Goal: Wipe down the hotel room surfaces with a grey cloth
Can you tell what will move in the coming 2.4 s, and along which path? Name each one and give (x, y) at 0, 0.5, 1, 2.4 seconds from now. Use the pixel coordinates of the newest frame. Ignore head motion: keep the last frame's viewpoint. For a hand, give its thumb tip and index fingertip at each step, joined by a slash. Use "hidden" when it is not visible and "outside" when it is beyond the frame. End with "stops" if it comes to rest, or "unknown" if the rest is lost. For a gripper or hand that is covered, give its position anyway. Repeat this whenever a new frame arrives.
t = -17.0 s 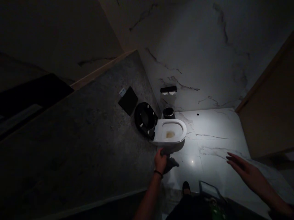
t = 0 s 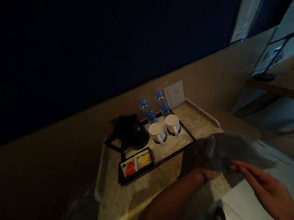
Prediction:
grey cloth: hidden hidden outside (114, 128)
clear plastic-wrapped packet: (172, 147) (172, 147) (185, 127) hidden
right hand: (237, 169)/(229, 161) (178, 159)/(174, 150) (187, 138)/(188, 141) unknown

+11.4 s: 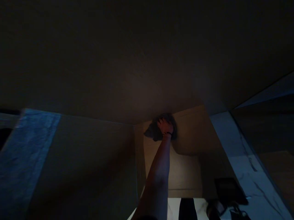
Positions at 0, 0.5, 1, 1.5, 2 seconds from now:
grey cloth: (161, 128) (196, 158) outside hidden outside
left hand: (167, 124)/(161, 121) (219, 141)/(221, 128) outside unknown

